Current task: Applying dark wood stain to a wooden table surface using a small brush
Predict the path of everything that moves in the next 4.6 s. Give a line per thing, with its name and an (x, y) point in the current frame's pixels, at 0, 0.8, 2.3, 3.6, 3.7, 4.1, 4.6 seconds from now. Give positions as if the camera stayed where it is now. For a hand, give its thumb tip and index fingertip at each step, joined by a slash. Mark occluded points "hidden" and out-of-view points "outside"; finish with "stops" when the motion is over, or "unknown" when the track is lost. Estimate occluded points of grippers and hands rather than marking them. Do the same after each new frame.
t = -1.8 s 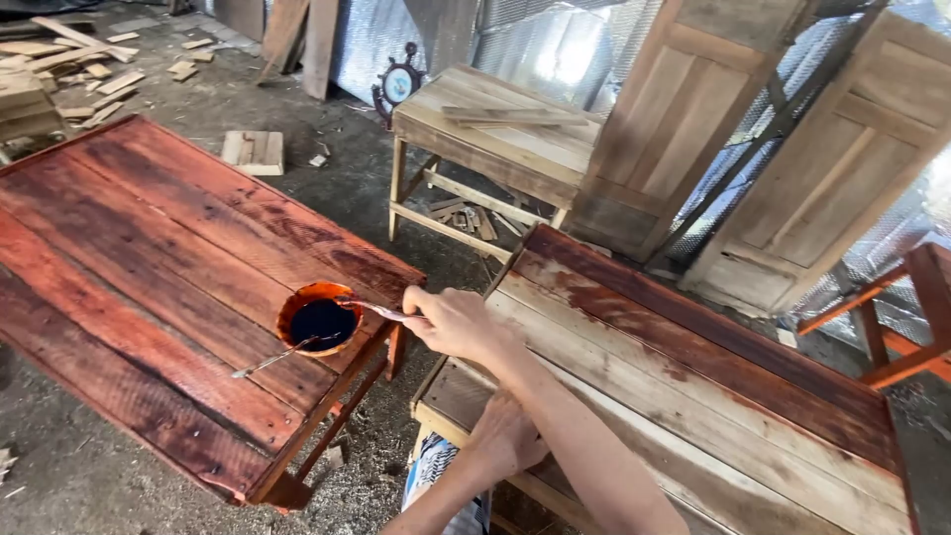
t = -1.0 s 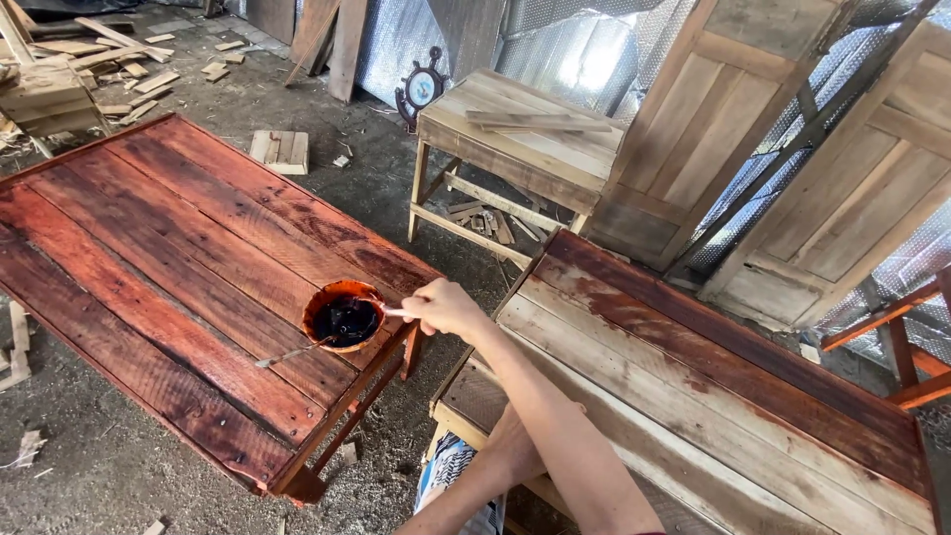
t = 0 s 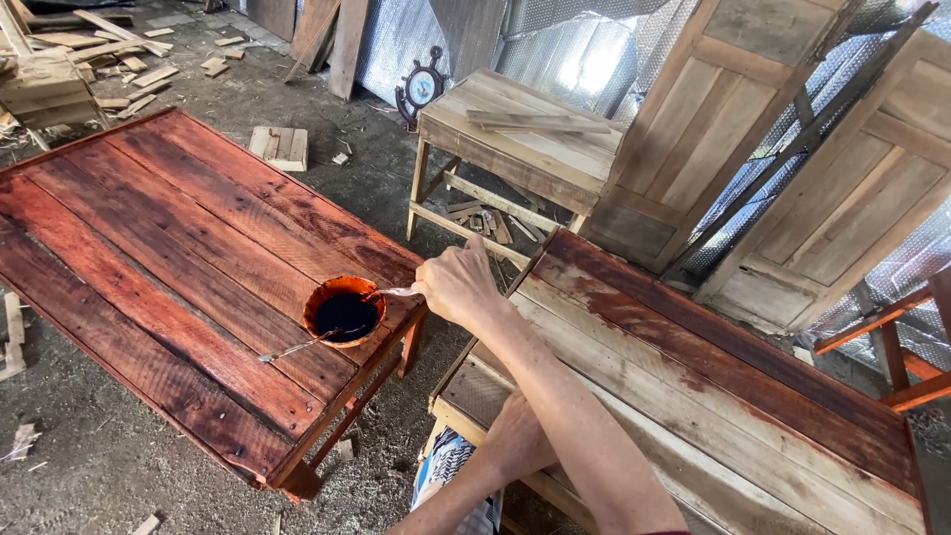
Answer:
small stained toothbrush with a pale handle: (401, 291) (409, 305) (627, 315) (596, 356) (647, 323) (589, 339) (571, 322)
left hand: (565, 432)/(561, 426) (552, 434)/(565, 431) (589, 441)/(578, 411) stops
right hand: (426, 283)/(425, 295) (433, 297)/(439, 308) (644, 325)/(635, 327) (606, 364)/(590, 358) (666, 341)/(655, 330) (614, 362)/(599, 353) (591, 341)/(601, 377)

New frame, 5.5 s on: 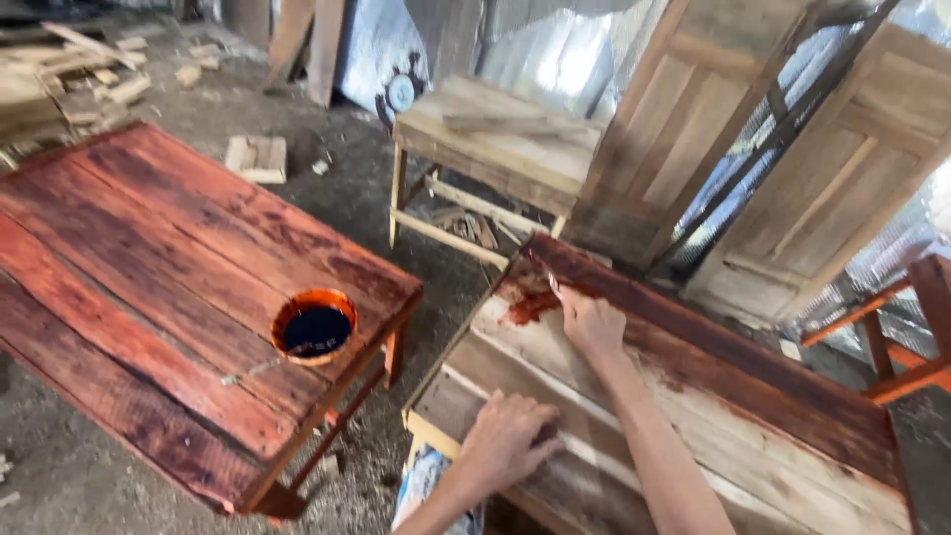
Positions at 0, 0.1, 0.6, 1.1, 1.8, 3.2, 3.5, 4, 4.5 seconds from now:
small stained toothbrush with a pale handle: (553, 282) (537, 304) (530, 309) (525, 298) (564, 306) (548, 317) (572, 313) (583, 300) (560, 311)
left hand: (565, 445)/(554, 419) (567, 446)/(556, 419) (566, 445)/(555, 413) (564, 445)/(553, 418) (564, 442)/(554, 414) (569, 443)/(563, 400) (562, 444)/(559, 405) (561, 439)/(555, 402) (569, 463)/(563, 409)
right hand: (571, 300)/(559, 287) (559, 320)/(548, 307) (550, 327)/(542, 321) (552, 314)/(532, 309) (577, 330)/(576, 324) (564, 341)/(564, 339) (583, 337)/(584, 332) (593, 317)/(596, 322) (568, 333)/(572, 322)

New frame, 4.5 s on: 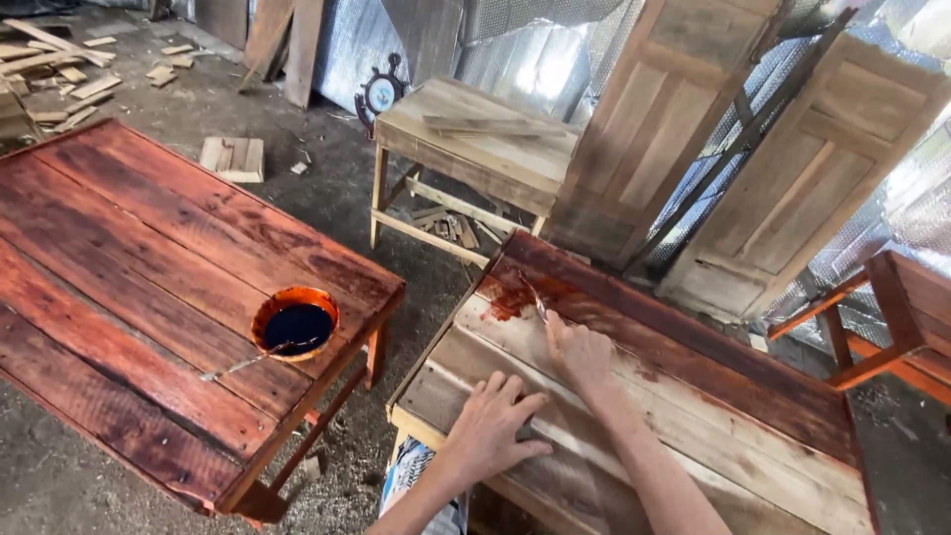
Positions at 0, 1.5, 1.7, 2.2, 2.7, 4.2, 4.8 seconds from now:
small stained toothbrush with a pale handle: (539, 306) (554, 296) (546, 303) (559, 296) (546, 292) (528, 332) (495, 342)
right hand: (547, 327)/(552, 317) (566, 320)/(561, 295) (557, 320)/(549, 305) (567, 315)/(557, 293) (561, 314)/(550, 288) (543, 353)/(557, 371) (518, 365)/(537, 383)

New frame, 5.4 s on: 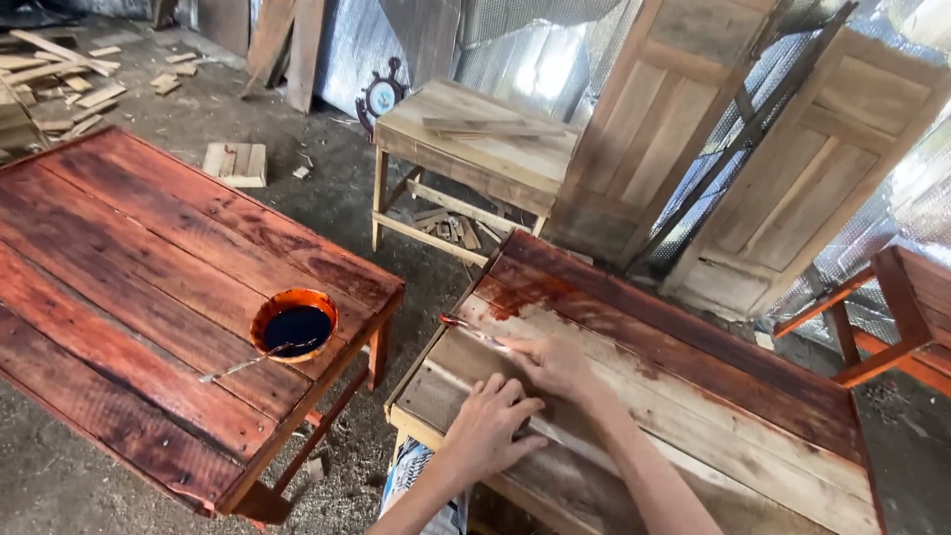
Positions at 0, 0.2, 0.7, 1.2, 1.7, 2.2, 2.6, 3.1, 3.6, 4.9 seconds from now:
small stained toothbrush with a pale handle: (484, 337) (518, 311) (568, 327) (582, 336) (535, 361) (581, 341) (577, 344) (578, 347) (567, 333) (571, 344)
right hand: (509, 354)/(497, 345) (543, 336)/(560, 358) (577, 348)/(577, 347) (589, 351)/(601, 372) (543, 379)/(539, 379) (594, 361)/(599, 363) (596, 368)/(591, 345) (594, 365)/(589, 342) (583, 354)/(571, 331) (573, 374)/(569, 350)

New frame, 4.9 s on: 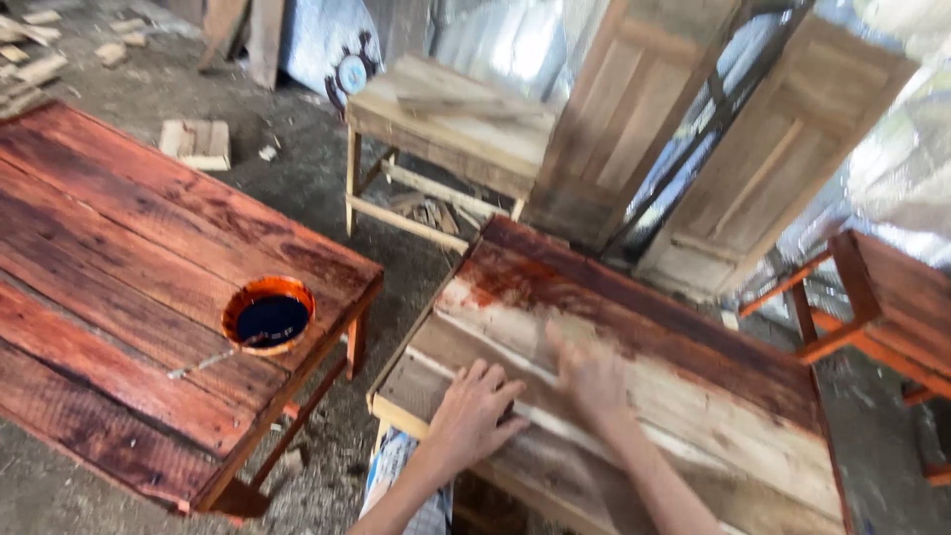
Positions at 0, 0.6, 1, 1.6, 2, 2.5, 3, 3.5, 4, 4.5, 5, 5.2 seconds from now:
small stained toothbrush with a pale handle: (553, 327) (531, 324) (543, 328) (564, 333) (512, 316) (523, 329) (646, 395) (571, 350) (522, 332) (707, 416) (616, 419) (608, 419)
left hand: (525, 422)/(518, 389) (528, 422)/(521, 388) (527, 424)/(520, 389) (525, 420)/(519, 390) (528, 421)/(516, 400) (527, 413)/(512, 397) (531, 413)/(519, 392) (525, 414)/(520, 392) (530, 419)/(523, 394) (548, 431)/(539, 399) (616, 454)/(623, 482) (618, 458)/(628, 463)
right hand: (555, 356)/(551, 333) (557, 365)/(535, 329) (572, 371)/(545, 327) (564, 366)/(561, 325) (528, 344)/(513, 308) (534, 356)/(515, 310) (659, 438)/(655, 404) (588, 381)/(565, 350) (541, 356)/(519, 328) (714, 444)/(712, 426) (626, 437)/(617, 430) (620, 442)/(609, 414)

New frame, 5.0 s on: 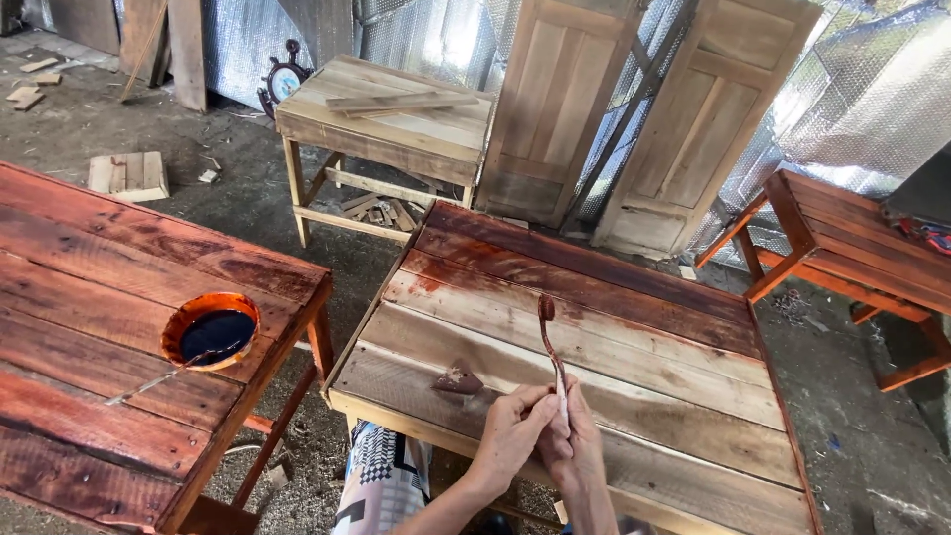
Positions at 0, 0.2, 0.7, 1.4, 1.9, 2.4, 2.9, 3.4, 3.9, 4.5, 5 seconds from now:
small stained toothbrush with a pale handle: (557, 369) (550, 370) (479, 309) (415, 295) (399, 273) (398, 265) (406, 267) (398, 268) (407, 273) (437, 297) (423, 286)
left hand: (556, 399)/(565, 422) (558, 402)/(568, 405) (482, 349)/(491, 349) (391, 333)/(406, 286) (373, 303)/(385, 275) (373, 285)/(376, 291) (381, 286)/(383, 285) (368, 302)/(386, 271) (382, 306)/(392, 266) (392, 326)/(425, 291) (399, 301)/(404, 303)
right hand: (572, 385)/(563, 380) (567, 390)/(555, 367) (587, 396)/(594, 364) (576, 406)/(562, 393) (572, 413)/(558, 403) stops

